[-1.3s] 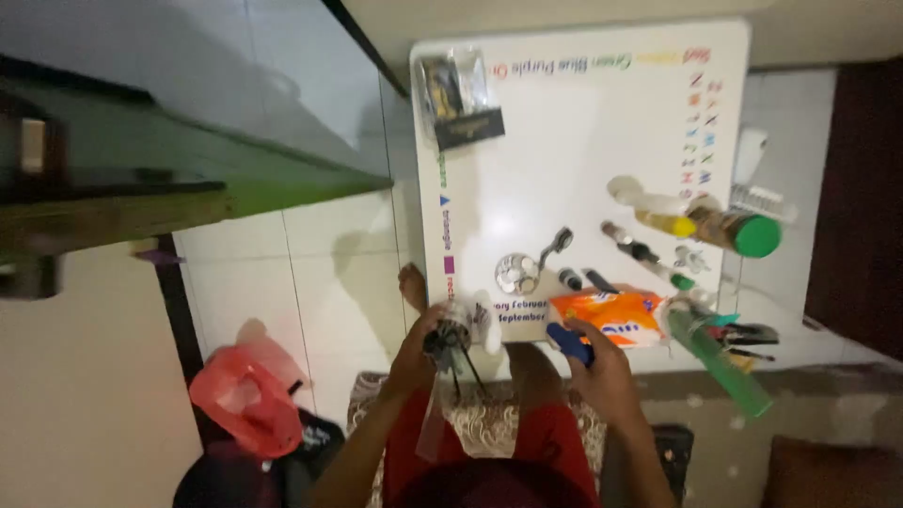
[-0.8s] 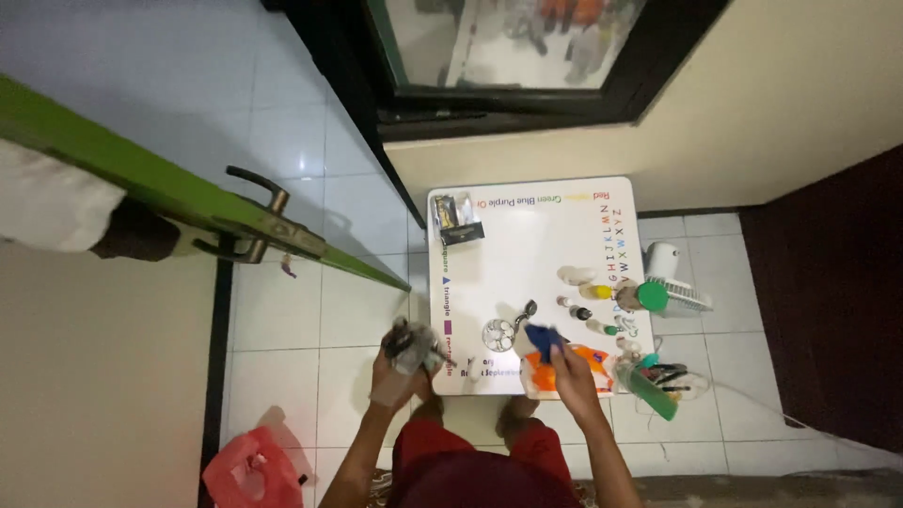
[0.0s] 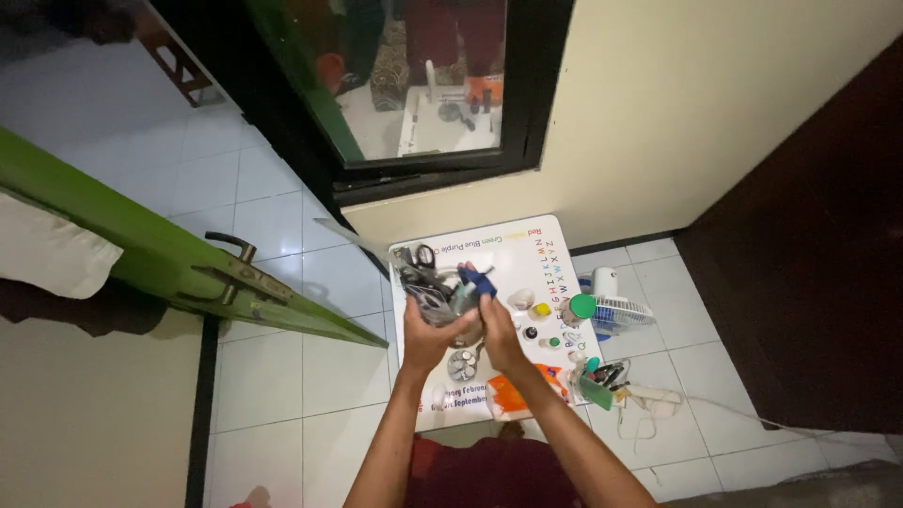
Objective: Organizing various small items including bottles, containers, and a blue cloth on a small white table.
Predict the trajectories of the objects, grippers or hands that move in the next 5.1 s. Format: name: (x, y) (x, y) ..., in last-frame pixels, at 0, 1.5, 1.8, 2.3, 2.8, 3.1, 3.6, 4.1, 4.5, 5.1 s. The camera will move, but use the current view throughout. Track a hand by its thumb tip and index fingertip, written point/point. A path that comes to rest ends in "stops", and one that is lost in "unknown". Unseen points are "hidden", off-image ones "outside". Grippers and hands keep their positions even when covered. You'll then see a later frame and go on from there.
clear cup with scissors and ruler: (446, 301) (467, 267) (476, 272) (461, 272) (479, 271) (471, 277) (481, 287) (452, 288) (448, 288) (456, 295)
blue cloth: (477, 282) (504, 253) (517, 249) (502, 266) (519, 254) (514, 261) (518, 264) (498, 264) (488, 316) (480, 348)
left hand: (484, 322)/(446, 290) (505, 306)/(453, 244) (505, 308)/(459, 244) (497, 296)/(443, 249) (497, 292)/(461, 242) (503, 302)/(448, 264) (495, 309)/(453, 256) (499, 312)/(458, 282) (478, 305)/(441, 273) (487, 319)/(456, 280)
right hand: (481, 301)/(458, 294) (506, 269)/(489, 257) (518, 266)/(500, 261) (505, 282)/(489, 277) (525, 270)/(504, 260) (524, 276)/(503, 276) (519, 271)/(505, 276) (499, 269)/(472, 271) (498, 284)/(478, 289) (499, 286)/(472, 293)

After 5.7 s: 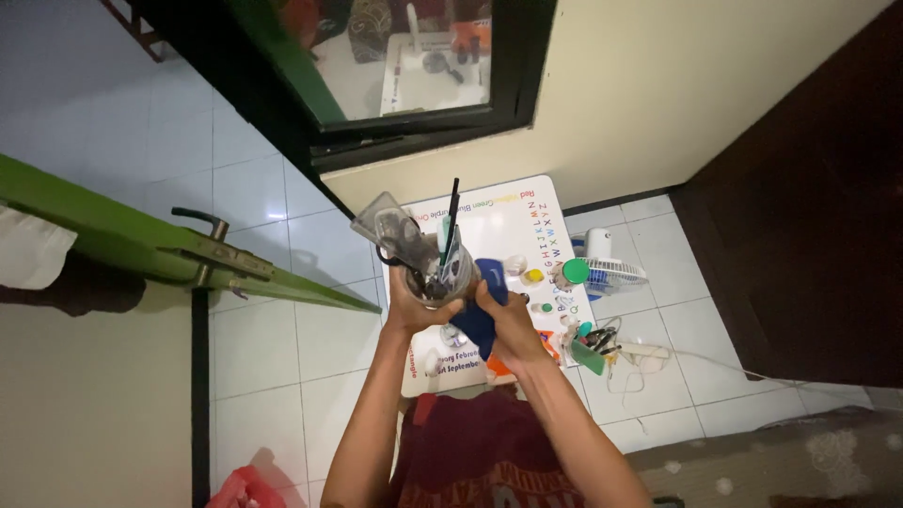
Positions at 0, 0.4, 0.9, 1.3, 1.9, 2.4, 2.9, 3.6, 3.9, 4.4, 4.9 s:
clear cup with scissors and ruler: (439, 272) (445, 269) (457, 290) (458, 284) (408, 250) (426, 211) (431, 214) stops
blue cloth: (483, 303) (491, 289) (457, 343) (467, 343) (473, 295) (470, 310) (471, 295) (522, 340) (571, 397) (587, 370) (610, 364)
clear jar with green comb and pens: (590, 344) (590, 344) (590, 344) (590, 344) (590, 344) (590, 344) (590, 344) (590, 344) (590, 344) (584, 339) (588, 325)
left hand: (470, 300)/(432, 238) (486, 281)/(409, 249) (480, 326)/(467, 252) (495, 316)/(455, 265) (430, 268)/(393, 228) (434, 222)/(414, 193) (440, 219)/(430, 198) (490, 296)/(484, 283) (550, 359)/(562, 334) (577, 357)/(578, 320) (588, 354)/(592, 302)
right hand: (477, 275)/(466, 289) (471, 274)/(473, 284) (501, 260)/(446, 267) (500, 268)/(461, 274) (467, 295)/(477, 269) (463, 302)/(473, 303) (466, 288)/(470, 290) (519, 328)/(520, 323) (564, 390)/(568, 386) (578, 363)/(585, 355) (597, 356)/(605, 345)

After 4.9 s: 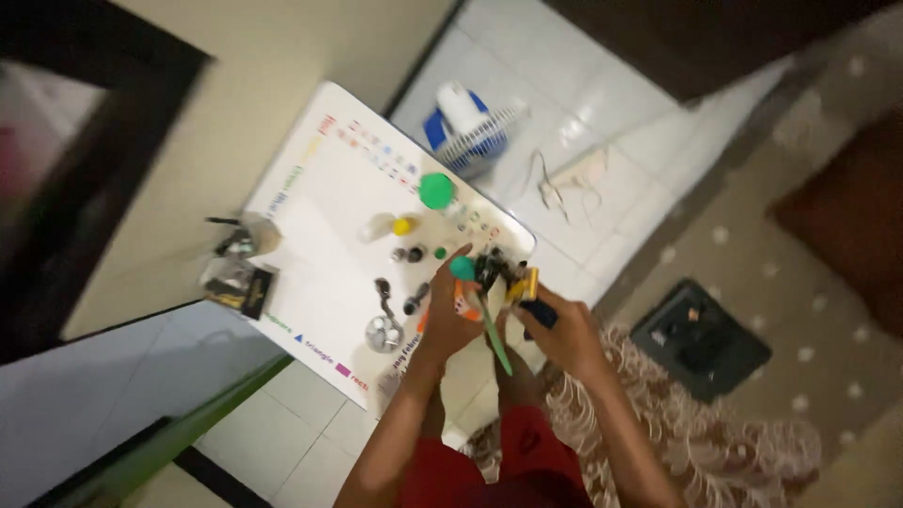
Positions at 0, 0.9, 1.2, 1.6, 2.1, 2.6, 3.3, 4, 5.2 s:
blue cloth: (539, 310) (209, 494) (200, 443) (245, 383) (158, 383) outside outside outside (90, 480)
clear jar with green comb and pens: (484, 286) outside outside outside outside outside outside outside outside
left hand: (508, 316)/(470, 249) outside outside outside outside outside outside outside outside
right hand: (518, 314)/(519, 289) (159, 483)/(189, 475) (154, 415)/(161, 399) (205, 333)/(220, 287) (221, 448)/(249, 447) outside outside outside outside

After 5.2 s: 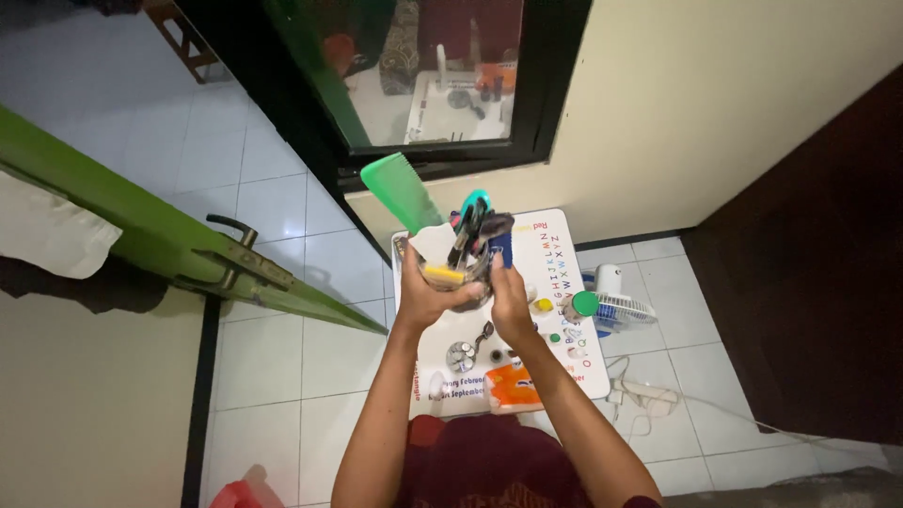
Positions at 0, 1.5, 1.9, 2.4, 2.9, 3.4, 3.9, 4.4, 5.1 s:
blue cloth: (499, 251) hidden (474, 347) (475, 358) (476, 370) (486, 356) (506, 354) (441, 399) (496, 333)
clear jar with green comb and pens: (454, 265) (473, 287) (452, 298) (454, 312) (454, 317) (450, 321) (458, 333) (461, 343) (452, 299)
left hand: (485, 298)/(441, 234) (505, 314)/(454, 254) (477, 331)/(447, 260) (485, 352)/(464, 296) (479, 351)/(466, 285) (487, 332)/(461, 305) (481, 366)/(457, 304) (480, 386)/(478, 308) (484, 314)/(467, 298)
right hand: (497, 263)/(469, 259) (487, 306)/(473, 279) (490, 312)/(476, 294) (504, 303)/(468, 297) (512, 309)/(475, 300) (491, 330)/(476, 317) (497, 339)/(488, 330) (496, 316)/(448, 311) (489, 297)/(486, 306)

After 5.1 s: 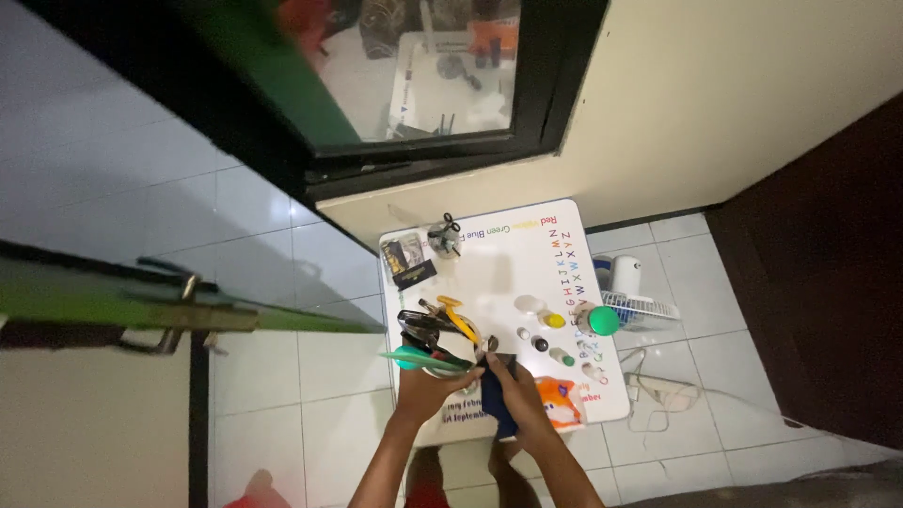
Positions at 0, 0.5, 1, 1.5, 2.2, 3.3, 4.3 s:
blue cloth: (498, 394) (529, 352) (545, 373) (585, 363) (614, 381) (433, 393) (487, 339)
clear jar with green comb and pens: (443, 346) (484, 254) (484, 234) stops
white lotion bottle with purple label: (529, 306) (529, 306) (529, 306) (529, 306) (512, 283) (430, 397) (464, 338)
left hand: (482, 372)/(461, 345) (506, 271)/(473, 258) (503, 245)/(463, 232) (496, 292)/(478, 271) (520, 287)/(514, 282) (410, 373)/(472, 360) (450, 350)/(456, 325)
right hand: (488, 352)/(485, 352) (525, 334)/(525, 339) (541, 362)/(538, 366) (591, 350)/(581, 367) (637, 382)/(629, 378) (431, 455)/(421, 407) (477, 389)/(489, 363)

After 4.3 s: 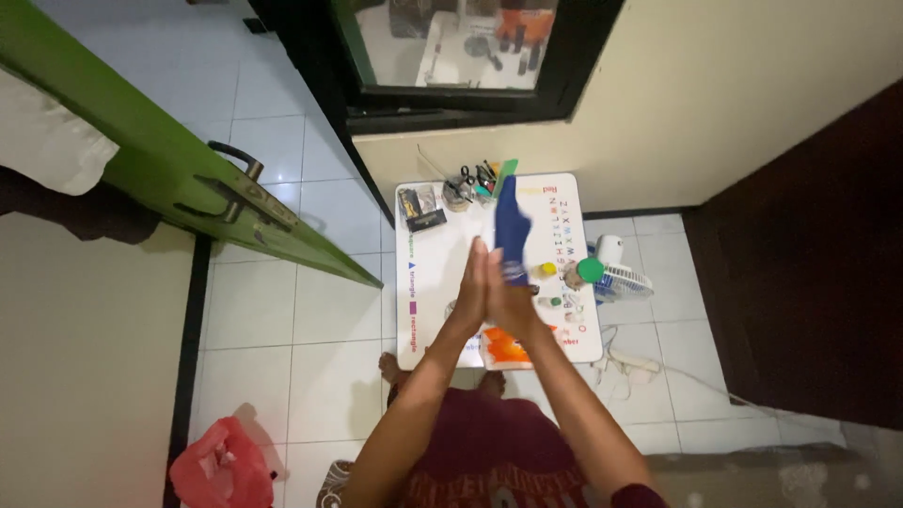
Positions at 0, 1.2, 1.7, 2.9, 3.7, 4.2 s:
blue cloth: (511, 233) (521, 252) (507, 269) (520, 242) (519, 240) (522, 265)
white lotion bottle with purple label: (488, 240) (494, 278) (469, 223) (488, 212) (483, 218) (468, 239)
left hand: (479, 243)/(478, 239) (482, 248)/(477, 232) (459, 219)/(456, 215) (513, 213)/(506, 215) (506, 224)/(507, 224) (469, 219)/(455, 201)
right hand: (502, 263)/(506, 260) (520, 262)/(512, 267) (492, 290)/(495, 257) (505, 245)/(498, 258) (508, 265)/(493, 266) (537, 241)/(509, 233)

